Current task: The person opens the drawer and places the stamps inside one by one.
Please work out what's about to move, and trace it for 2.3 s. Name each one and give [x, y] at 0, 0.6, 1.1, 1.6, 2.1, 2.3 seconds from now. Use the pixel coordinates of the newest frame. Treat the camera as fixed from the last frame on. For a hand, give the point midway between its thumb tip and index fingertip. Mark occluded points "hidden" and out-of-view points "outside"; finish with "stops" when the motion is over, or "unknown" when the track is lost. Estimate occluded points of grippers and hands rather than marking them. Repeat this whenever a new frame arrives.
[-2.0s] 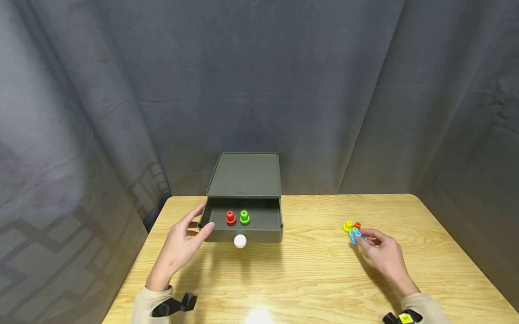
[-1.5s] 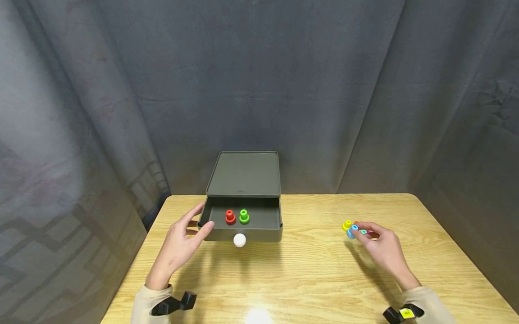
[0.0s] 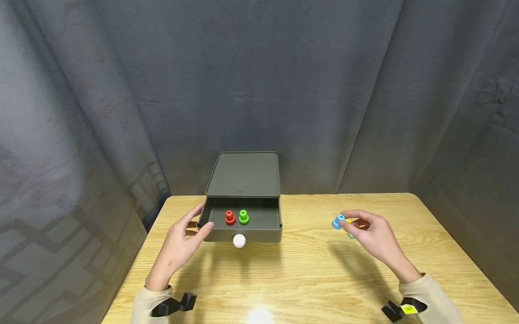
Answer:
blue stamp: [338, 221] [323, 217] [309, 213] [294, 206] [278, 203] [272, 203]
right hand: [345, 220] [330, 217] [315, 213] [299, 206] [283, 203] [276, 204]

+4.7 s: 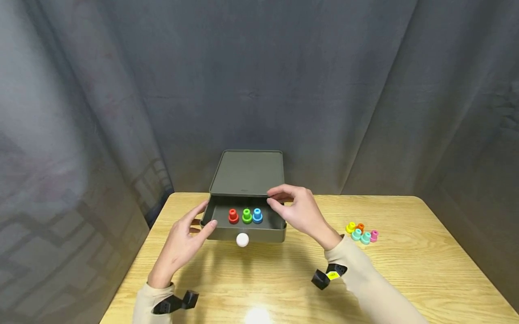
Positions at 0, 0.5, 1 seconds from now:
right hand: [270, 200] [289, 199] [309, 214]

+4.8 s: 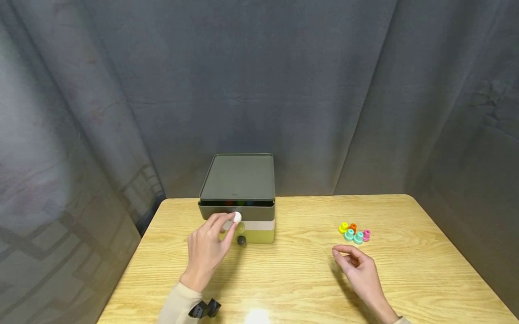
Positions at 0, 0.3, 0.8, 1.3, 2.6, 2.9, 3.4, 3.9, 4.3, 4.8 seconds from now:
white drawer with yellow knob: [244, 226] [244, 226] [244, 226] [244, 226] [240, 224] [239, 225] [238, 228] [238, 232] stops
left hand: [237, 222] [238, 219] [238, 215] [237, 223] [242, 232] [242, 236] [240, 243] [239, 251] stops

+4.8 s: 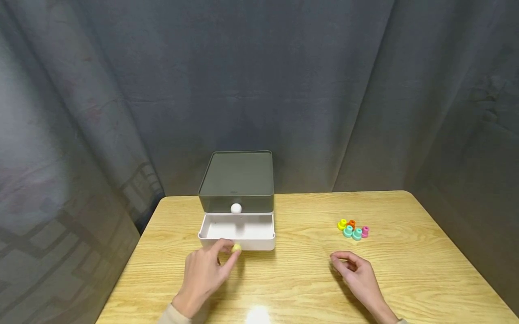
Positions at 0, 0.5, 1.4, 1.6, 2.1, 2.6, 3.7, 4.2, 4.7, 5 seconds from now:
teal stamp: [357, 233] [357, 233] [357, 233] [357, 233] [357, 233] [357, 233] [358, 231] [347, 229] [333, 226] [323, 227]
left hand: [237, 252] [211, 222] stops
right hand: [336, 259] [338, 259] [357, 235] [362, 233] [363, 232] [363, 234] [364, 231] [353, 227] [339, 224] [328, 224]

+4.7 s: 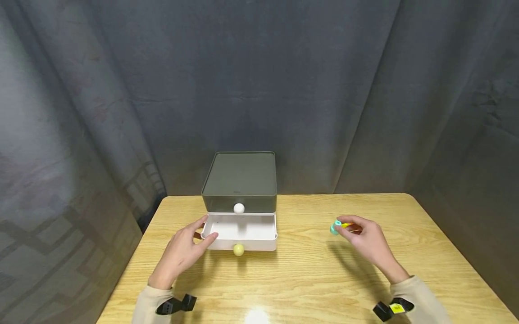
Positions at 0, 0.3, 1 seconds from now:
teal stamp: [336, 227] [326, 227] [285, 222]
right hand: [341, 226] [330, 225] [288, 222]

